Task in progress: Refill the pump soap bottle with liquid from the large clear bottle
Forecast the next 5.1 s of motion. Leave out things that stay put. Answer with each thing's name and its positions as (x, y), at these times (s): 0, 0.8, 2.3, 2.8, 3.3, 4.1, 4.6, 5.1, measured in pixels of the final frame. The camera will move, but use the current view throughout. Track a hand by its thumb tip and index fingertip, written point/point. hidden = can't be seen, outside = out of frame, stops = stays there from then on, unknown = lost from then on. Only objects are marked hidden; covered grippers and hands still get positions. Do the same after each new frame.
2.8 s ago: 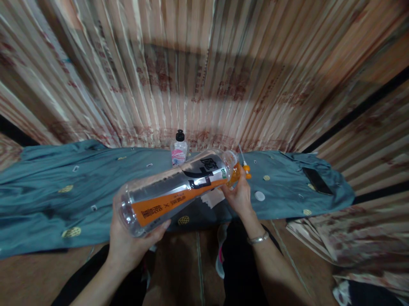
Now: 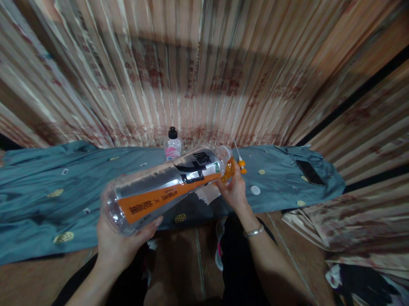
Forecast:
left hand: (155, 215)/(125, 188) (156, 214)/(124, 183) (161, 213)/(125, 195) (160, 213)/(134, 203) (158, 213)/(136, 201) (158, 210)/(138, 201) unknown

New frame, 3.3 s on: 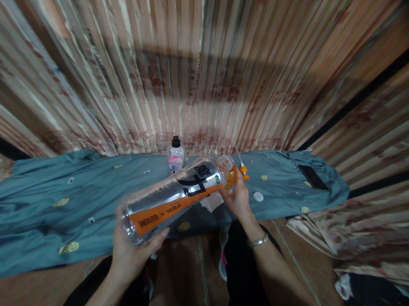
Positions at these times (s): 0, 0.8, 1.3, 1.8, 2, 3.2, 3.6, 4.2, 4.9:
large clear bottle with orange label: (174, 199) (174, 199) (173, 198) (173, 196) (173, 196) (170, 191) (167, 192) stops

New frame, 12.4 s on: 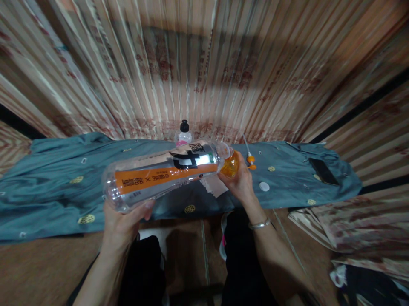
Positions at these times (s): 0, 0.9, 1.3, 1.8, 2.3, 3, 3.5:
large clear bottle with orange label: (165, 174) (167, 175) (169, 175) (171, 175) (174, 174) stops

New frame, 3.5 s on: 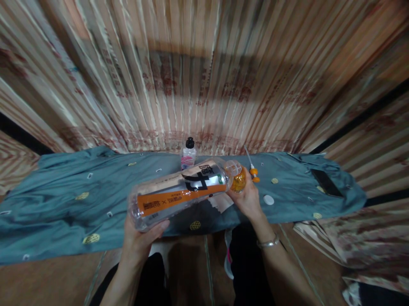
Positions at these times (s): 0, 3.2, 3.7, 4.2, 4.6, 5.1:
left hand: (171, 217)/(152, 201) (167, 219)/(143, 194) (169, 218)/(147, 204) (170, 216)/(148, 197) (169, 216)/(146, 203) (168, 215)/(147, 203)

